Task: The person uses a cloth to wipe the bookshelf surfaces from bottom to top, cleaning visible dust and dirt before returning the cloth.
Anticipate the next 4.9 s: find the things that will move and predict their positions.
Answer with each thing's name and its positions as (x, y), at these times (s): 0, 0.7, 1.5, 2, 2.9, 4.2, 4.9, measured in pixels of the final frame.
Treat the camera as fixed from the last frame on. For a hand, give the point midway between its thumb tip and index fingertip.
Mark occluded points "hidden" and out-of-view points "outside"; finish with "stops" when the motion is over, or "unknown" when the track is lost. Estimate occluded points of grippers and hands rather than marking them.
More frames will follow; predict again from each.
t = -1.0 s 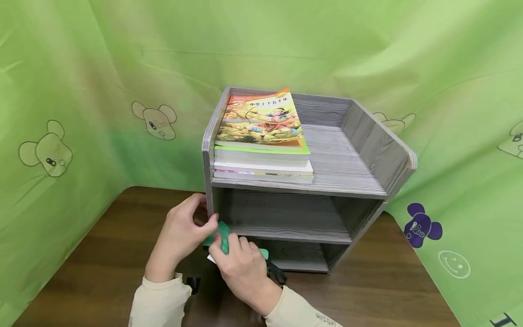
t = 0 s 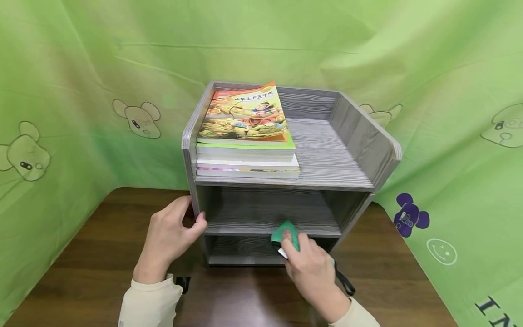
green cloth with black trim: (290, 242) (335, 249) (212, 246) (246, 242) (338, 252) (241, 266) (322, 282)
right hand: (294, 239) (335, 246) (211, 244) (250, 246) (340, 251) (226, 270) (304, 268)

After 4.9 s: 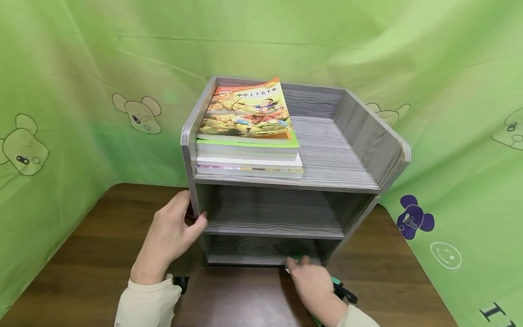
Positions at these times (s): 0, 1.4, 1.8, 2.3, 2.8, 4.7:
green cloth with black trim: (323, 284) (250, 272) (302, 281) (334, 293) (285, 304) hidden
right hand: (305, 269) (231, 268) (283, 268) (320, 268) (280, 280) (373, 202)

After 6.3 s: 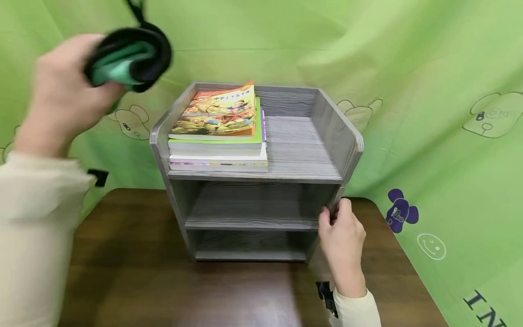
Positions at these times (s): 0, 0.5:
green cloth with black trim: (191, 149) (179, 73)

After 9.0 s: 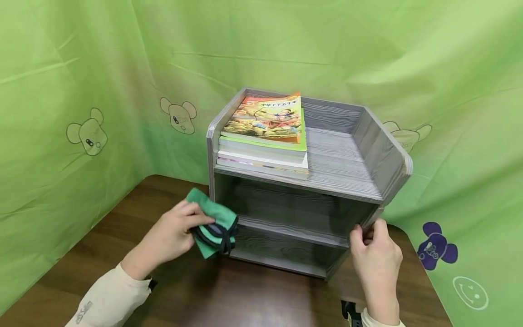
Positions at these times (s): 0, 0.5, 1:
green cloth with black trim: (212, 224) (217, 259) hidden
left hand: (203, 225) (213, 258) unknown

